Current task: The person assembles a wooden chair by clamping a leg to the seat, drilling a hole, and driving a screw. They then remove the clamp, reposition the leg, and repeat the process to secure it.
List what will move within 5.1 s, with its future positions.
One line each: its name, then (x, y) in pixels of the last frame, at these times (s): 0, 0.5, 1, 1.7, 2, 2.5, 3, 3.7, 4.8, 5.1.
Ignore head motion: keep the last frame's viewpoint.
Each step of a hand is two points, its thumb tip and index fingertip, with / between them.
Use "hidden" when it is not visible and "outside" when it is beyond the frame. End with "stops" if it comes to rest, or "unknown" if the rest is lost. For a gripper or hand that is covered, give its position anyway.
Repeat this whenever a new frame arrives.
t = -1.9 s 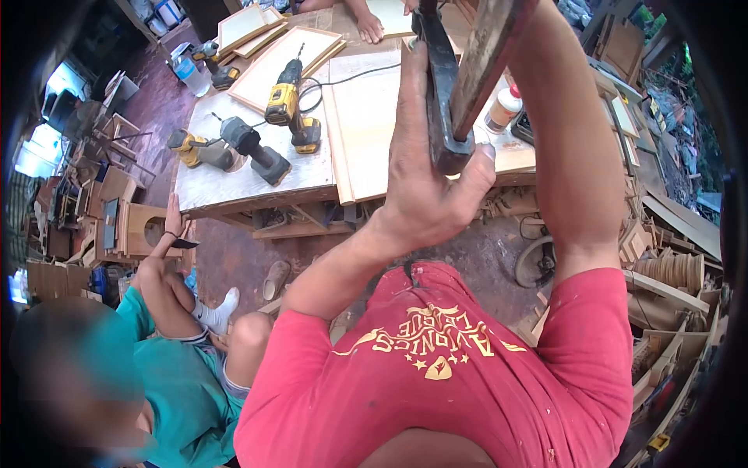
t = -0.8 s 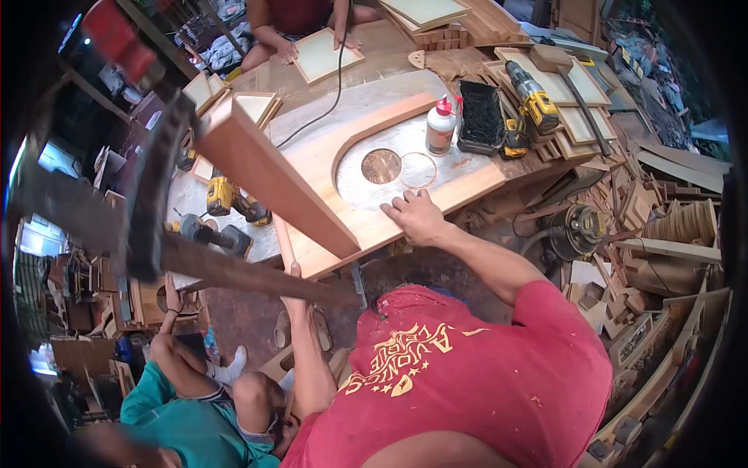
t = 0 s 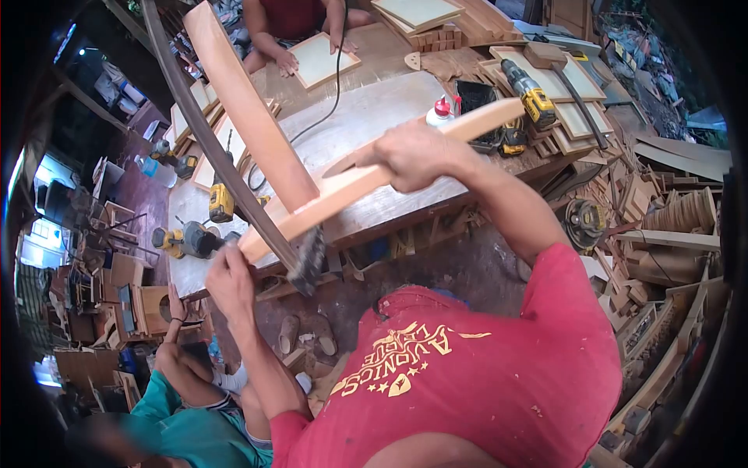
wooden panel with arched cutout: (345, 187) (297, 148) (298, 147) (332, 193) (342, 208) (330, 187) (321, 183) (298, 207) (297, 217) (297, 217)
wooden chair leg: (251, 111) (238, 79) (234, 66) (247, 118) (251, 144) (282, 183) (292, 185) (345, 170) (389, 167) (386, 159)
metal bar clamp with red handle: (213, 146) (208, 99) (205, 94) (254, 168) (197, 217) (219, 290) (244, 275) (334, 195) (401, 284) (402, 272)
left hand: (232, 243)/(236, 250) (237, 105)/(240, 116) (269, 84)/(261, 86) (284, 133)/(252, 119) (316, 181)/(270, 158) (351, 217)/(309, 204) (349, 227)/(321, 214) (354, 247)/(361, 244) (343, 245)/(365, 244) (341, 243)/(364, 242)
right hand: (400, 173)/(367, 166) (361, 110)/(342, 104) (354, 102)/(333, 92) (384, 184)/(358, 169) (407, 223)/(384, 202) (399, 214)/(379, 200) (398, 213)/(377, 197) (104, 138)/(140, 37) (88, 95)/(128, 103) (87, 93)/(123, 101)

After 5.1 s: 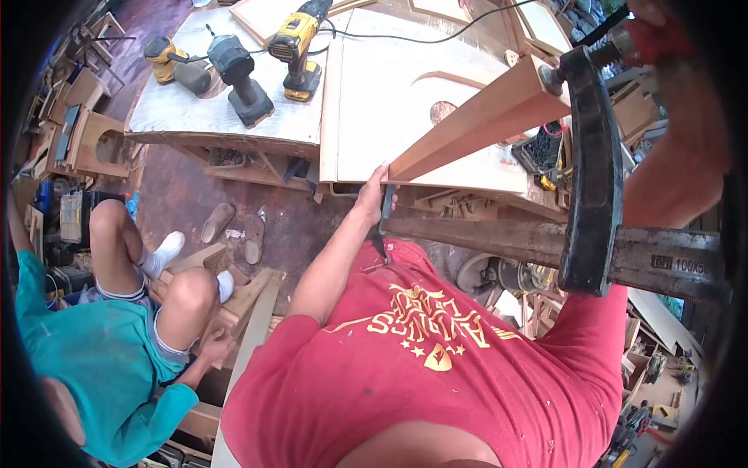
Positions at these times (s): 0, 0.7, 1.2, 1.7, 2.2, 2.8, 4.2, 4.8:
metal bar clamp with red handle: (543, 243) (540, 226) (541, 221) (542, 224) (544, 216) (542, 225) (522, 218) (531, 219)

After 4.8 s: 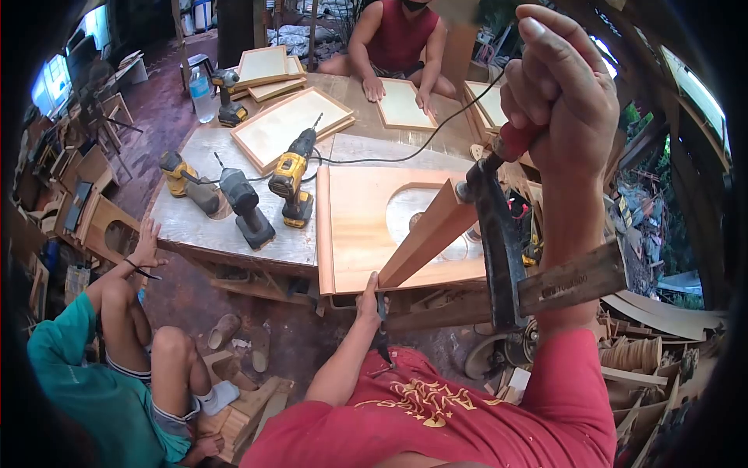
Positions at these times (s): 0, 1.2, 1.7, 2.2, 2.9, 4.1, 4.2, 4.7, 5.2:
wooden panel with arched cutout: (369, 229) (369, 229) (369, 229) (369, 229) (369, 229) (397, 224) (389, 201) (375, 179) (359, 178)
wooden chair leg: (428, 236) (420, 240) (428, 232) (428, 232) (428, 232) (460, 141) (449, 129) (424, 76) (416, 82)
metal bar clamp with red handle: (491, 302) (493, 295) (497, 293) (508, 293) (500, 293) (433, 159) (419, 132) (410, 73) (387, 60)
left hand: (373, 272)/(382, 285) (375, 279)/(385, 292) (387, 290)/(385, 288) (396, 293)/(385, 292) (385, 298)/(373, 294) (461, 69)/(452, 108) (448, 61)/(438, 95) (437, 113)/(414, 119) (425, 117)/(404, 116)
right hand: (541, 29)/(513, 4) (529, 51)/(498, 28) (511, 43)/(496, 43) (519, 55)/(493, 38) (543, 88)/(512, 32) (482, 240)/(475, 216) (480, 215)/(474, 191) (469, 181)/(468, 152) (522, 231)/(523, 226)

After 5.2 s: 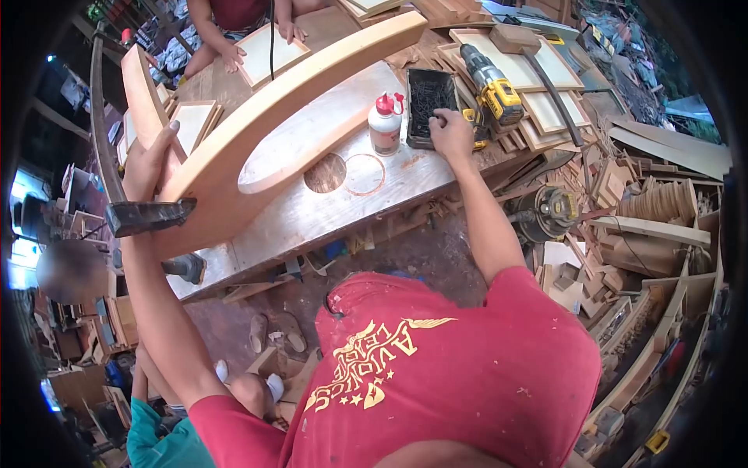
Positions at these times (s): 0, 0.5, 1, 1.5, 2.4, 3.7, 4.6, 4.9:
wooden panel with arched cutout: (228, 173) (236, 170) (245, 165) (249, 161) (236, 175) (244, 170) (237, 174) (245, 169)
wooden chair leg: (145, 105) (146, 117) (130, 111) (126, 109) (137, 111) (130, 107) (129, 116) (131, 110)
metal bar clamp with red handle: (103, 135) (121, 149) (139, 124) (140, 111) (132, 130) (142, 103) (136, 127) (150, 106)
small black screw: hidden hidden hidden (255, 224) (177, 192) stops
right hand: (431, 120)/(433, 112) (420, 96)/(422, 92) (363, 175)/(363, 160) (256, 232)/(252, 211) (188, 200)/(180, 189) (183, 193)/(178, 182) (182, 198)/(178, 192) (183, 197)/(182, 183)

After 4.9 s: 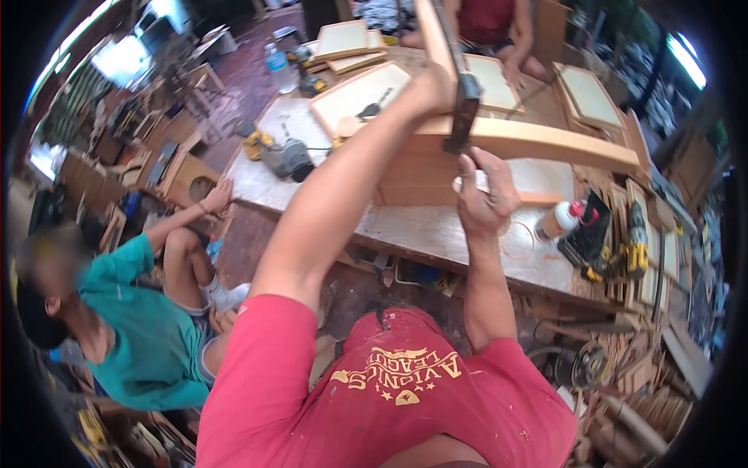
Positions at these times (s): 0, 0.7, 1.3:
left hand: (476, 91)/(457, 79) (480, 100)/(419, 62) (476, 103)/(425, 71)
right hand: (462, 159)/(476, 151) (311, 212)/(323, 184) (293, 205)/(300, 180)

